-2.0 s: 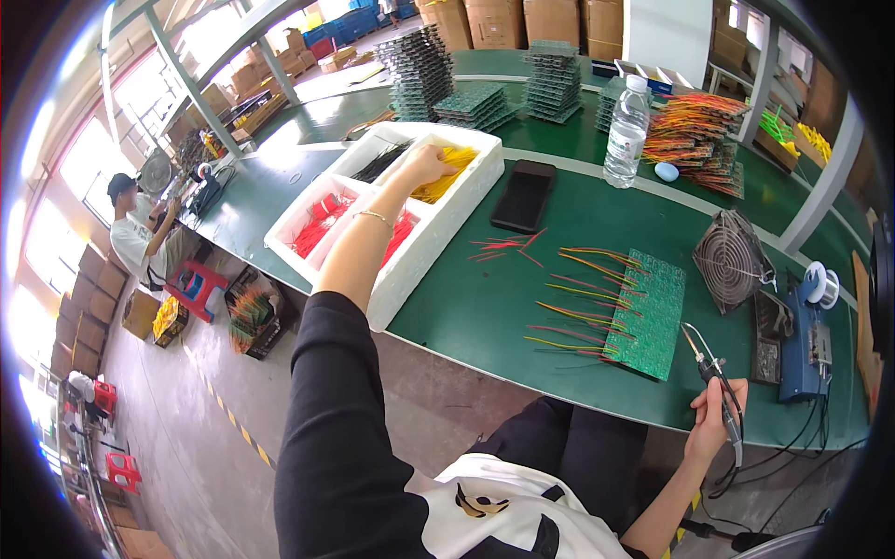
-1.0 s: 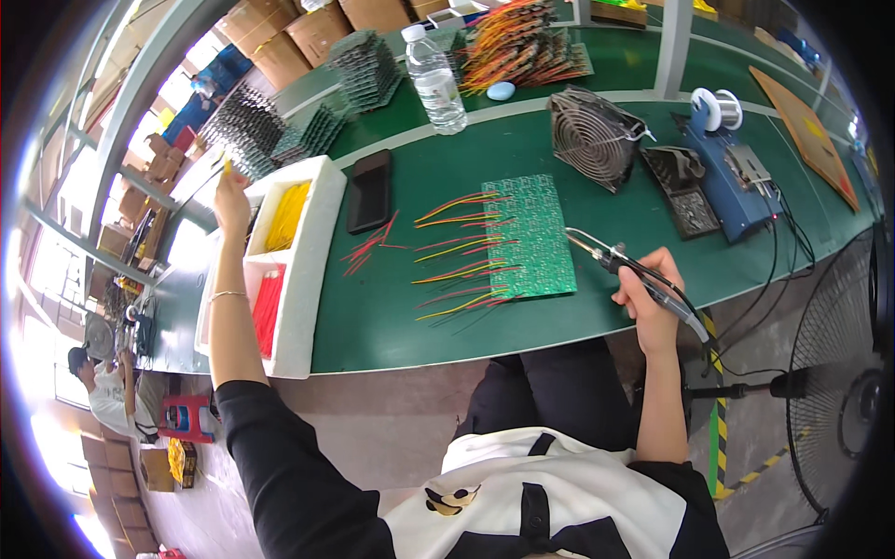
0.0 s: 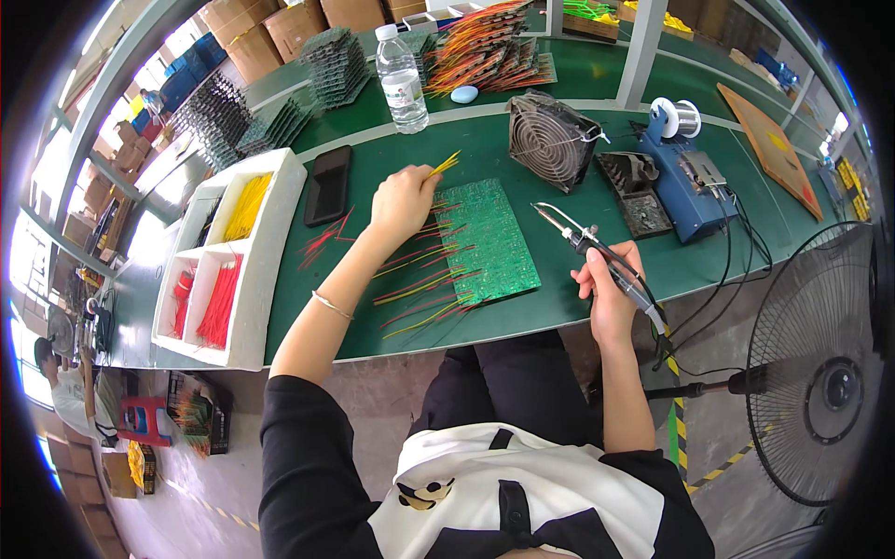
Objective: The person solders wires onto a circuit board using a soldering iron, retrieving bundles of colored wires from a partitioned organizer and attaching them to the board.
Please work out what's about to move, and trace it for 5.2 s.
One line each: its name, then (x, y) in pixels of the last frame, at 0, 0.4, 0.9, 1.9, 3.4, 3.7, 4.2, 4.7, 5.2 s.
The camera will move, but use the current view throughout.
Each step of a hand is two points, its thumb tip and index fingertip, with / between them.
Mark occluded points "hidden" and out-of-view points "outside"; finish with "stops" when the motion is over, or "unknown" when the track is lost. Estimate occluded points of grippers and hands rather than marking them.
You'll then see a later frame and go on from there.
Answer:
soldering iron with solder feeder: (603, 260) (557, 201) (546, 215) (545, 217) (544, 219) (548, 217) (570, 212) (554, 252) (545, 253)
bundle of yellow wires: (438, 169) (412, 184) (420, 196) (424, 198) (427, 201) (429, 202) (355, 168) (435, 219) (435, 216)
left hand: (433, 179)/(433, 184) (424, 193)/(418, 192) (429, 204)/(428, 202) (433, 209)/(428, 212) (435, 209)/(430, 207) (437, 210)/(430, 205) (376, 178)/(377, 178) (443, 231)/(438, 233) (443, 231)/(440, 231)
right hand: (590, 250)/(602, 257) (536, 196)/(553, 200) (535, 208)/(552, 214) (531, 211)/(549, 216) (530, 213)/(547, 215) (533, 210)/(550, 213) (550, 207)/(567, 214) (541, 241)/(557, 248) (528, 248)/(548, 250)

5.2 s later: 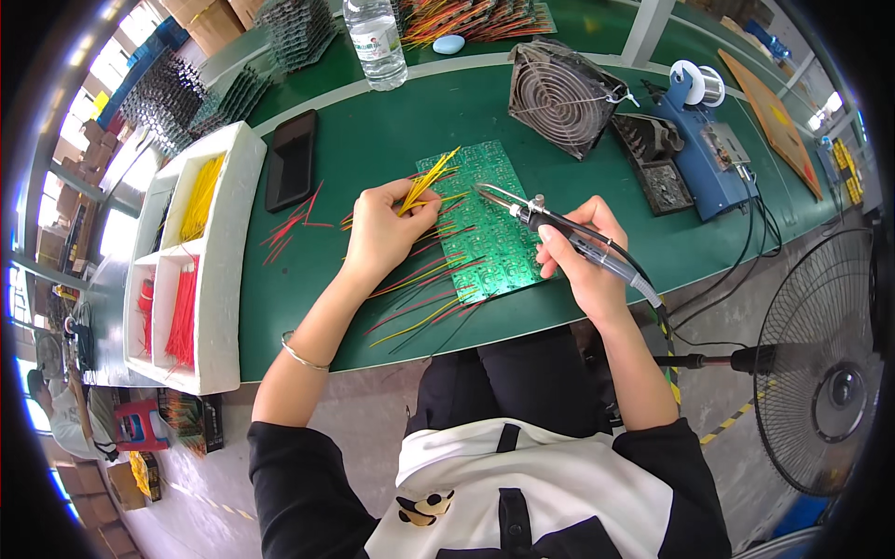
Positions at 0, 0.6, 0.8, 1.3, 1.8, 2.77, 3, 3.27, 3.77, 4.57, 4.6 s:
soldering iron with solder feeder: (562, 235) (559, 238) (560, 239) (574, 237) (597, 243) (577, 274) (576, 274) (573, 275) (583, 271) (606, 267) (606, 267)
bundle of yellow wires: (421, 187) (420, 189) (421, 188) (420, 191) (329, 157) (436, 223) (437, 224) (438, 226) (438, 226) (339, 207) (346, 212)
left hand: (433, 205)/(428, 205) (434, 204)/(428, 205) (433, 204)/(428, 205) (435, 205)/(428, 204) (361, 173)/(363, 176) (446, 229)/(441, 217) (446, 228)/(443, 218) (446, 229)/(444, 218) (446, 231)/(444, 219) (356, 212)/(357, 209) (360, 219)/(360, 220)
right hand: (543, 229)/(565, 231) (539, 232)/(562, 233) (540, 234)/(563, 234) (552, 227)/(573, 230) (581, 232)/(597, 237) (559, 265)/(579, 267) (553, 269)/(577, 269) (553, 269)/(577, 270) (566, 267)/(588, 265) (598, 260)/(611, 263) (597, 262)/(610, 266)

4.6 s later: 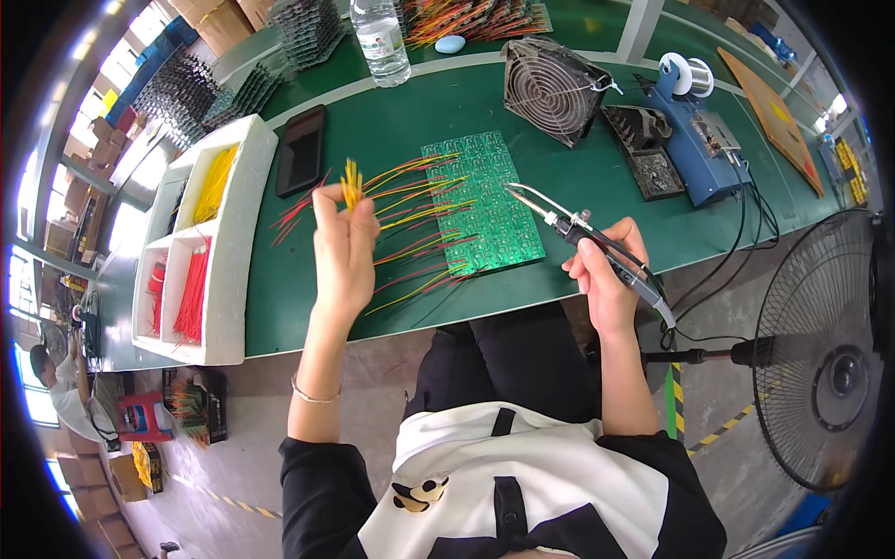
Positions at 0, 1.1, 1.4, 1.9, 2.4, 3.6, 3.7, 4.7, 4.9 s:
soldering iron with solder feeder: (594, 245) (601, 258) (597, 263) (585, 272) (583, 272) (582, 282) (582, 282) (605, 256) (614, 248)
bundle of yellow wires: (351, 191) (437, 222) (448, 226) (444, 229) (443, 230) (449, 228) (448, 228) (504, 289) (508, 286)
left hand: (363, 197)/(363, 199) (456, 232)/(451, 228) (461, 239)/(457, 234) (458, 240)/(454, 238) (458, 240)/(453, 236) (459, 238)/(455, 234) (458, 239)/(454, 235) (471, 287)/(487, 270) (487, 289)/(499, 275)
right hand: (585, 239)/(599, 244) (588, 251)/(604, 257) (584, 257)/(602, 261) (568, 270)/(590, 268) (567, 270)/(590, 270) (563, 280)/(588, 277) (563, 279)/(588, 276) (597, 254)/(611, 258) (606, 245)/(620, 252)

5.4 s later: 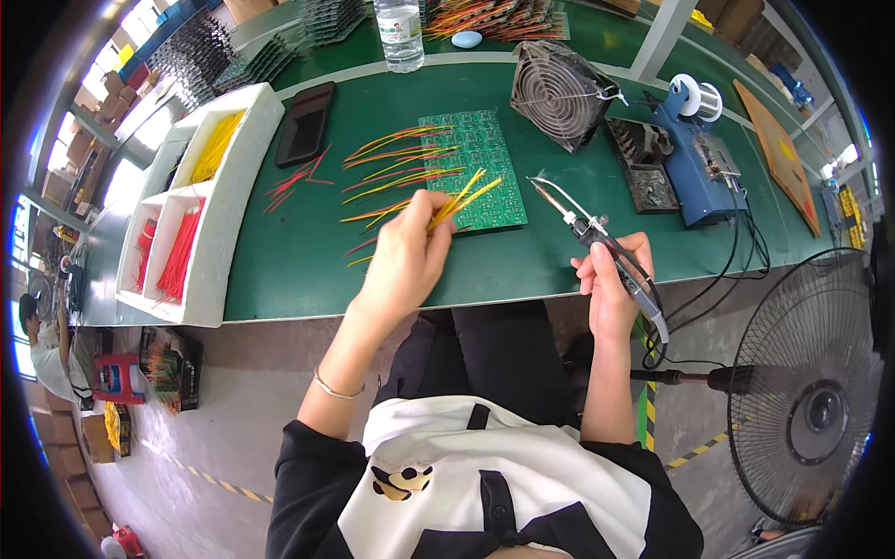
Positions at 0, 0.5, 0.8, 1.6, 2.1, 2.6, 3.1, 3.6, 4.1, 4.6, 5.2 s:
soldering iron with solder feeder: (607, 250) (596, 259) (586, 262) (572, 272) (574, 273) (567, 278) (564, 279) (575, 275) (599, 261) (591, 249) (588, 249)
bundle of yellow wires: (449, 208) (400, 182) (412, 204) (412, 225) (425, 234) (419, 232) (421, 232) (423, 230) (405, 201) hidden hidden
left hand: (448, 223)/(447, 212) (425, 209)/(423, 204) (427, 224)/(427, 222) (424, 233)/(421, 231) (427, 235)/(427, 223) (433, 231)/(425, 226) (434, 233)/(426, 227) (435, 231)/(424, 226) (390, 212)/(385, 215) (205, 123)/(195, 129) (194, 239)/(191, 242)
right hand: (596, 244)/(609, 252) (585, 254)/(599, 258) (576, 260)/(593, 261) (558, 271)/(578, 271) (561, 271)/(580, 272) (552, 274)/(576, 274) (550, 275)/(572, 276) (563, 272)/(582, 273) (594, 253)/(604, 259) (589, 243)/(598, 254) (590, 246)/(596, 257)

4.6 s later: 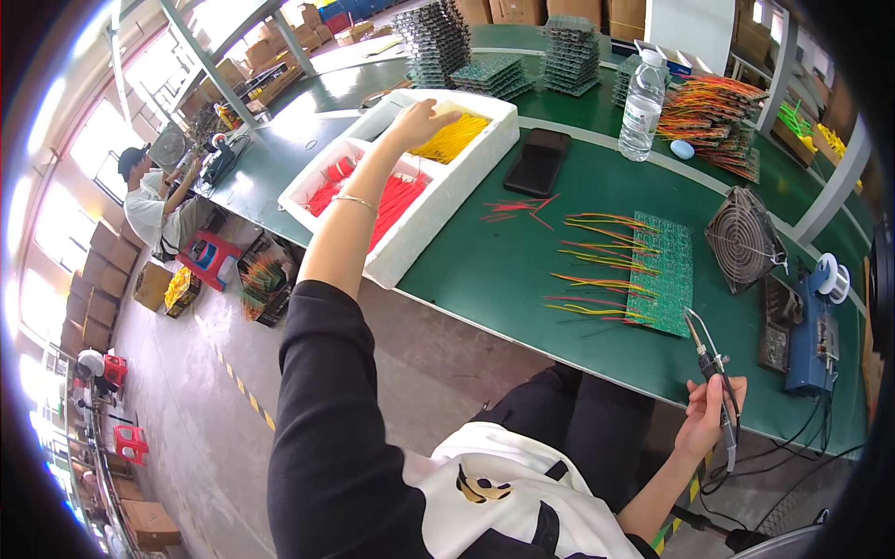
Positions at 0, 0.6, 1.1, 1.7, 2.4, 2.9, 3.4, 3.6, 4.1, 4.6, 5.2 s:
soldering iron with solder feeder: (717, 380) (715, 379) (717, 380) (717, 384) (722, 284) (715, 280) stops
bundle of red wires: hidden (380, 197) (369, 174) (307, 107) (635, 195) (630, 201) (632, 205) (631, 207) stops
left hand: (451, 109)/(434, 106) (393, 199)/(388, 199) (379, 176)/(378, 181) (319, 117)/(324, 124) (636, 214)/(638, 208) (631, 218)/(635, 212) stops
right hand: (719, 375)/(719, 386) (718, 377)/(717, 388) (719, 377)/(719, 386) (715, 375)/(716, 385) (712, 268)/(718, 279) (707, 269)/(714, 279) (706, 270)/(714, 279) stops

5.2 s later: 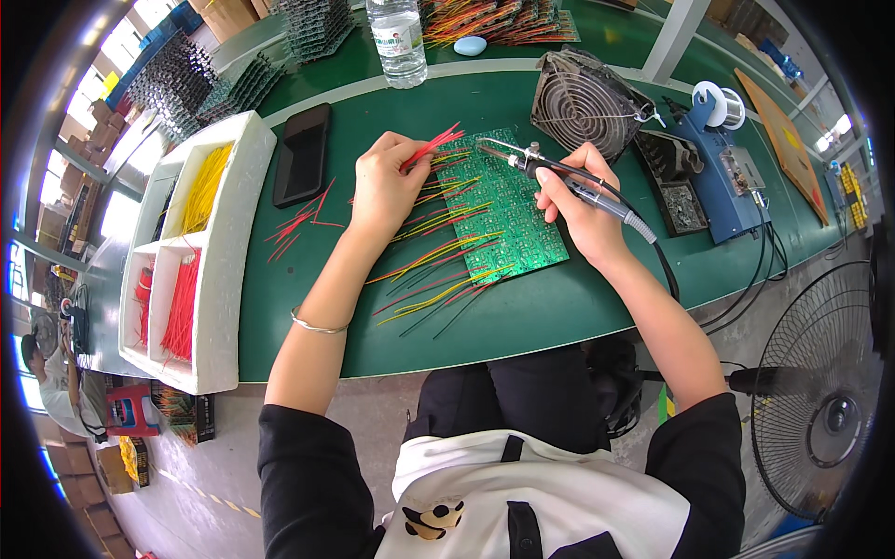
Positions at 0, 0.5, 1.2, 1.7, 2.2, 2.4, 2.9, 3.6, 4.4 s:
soldering iron with solder feeder: (559, 179) (557, 181) (562, 176) (557, 180) (561, 178) (561, 177) (560, 178) (584, 186) (576, 205)
bundle of red wires: (427, 148) (428, 150) (428, 152) (429, 152) (430, 154) (428, 152) (426, 150) (389, 102) (436, 169)
left hand: (427, 155)/(431, 146) (430, 158)/(430, 147) (428, 160)/(429, 148) (429, 163)/(431, 150) (432, 163)/(433, 150) (432, 161)/(432, 149) (431, 156)/(429, 149) (395, 116)/(389, 111) (446, 178)/(446, 168)
right hand: (540, 173)/(559, 175) (535, 176)/(554, 178) (543, 170)/(559, 175) (536, 174)/(556, 177) (542, 172)/(558, 176) (543, 170)/(559, 176) (542, 171)/(558, 177) (566, 179)/(581, 184) (554, 197)/(571, 200)

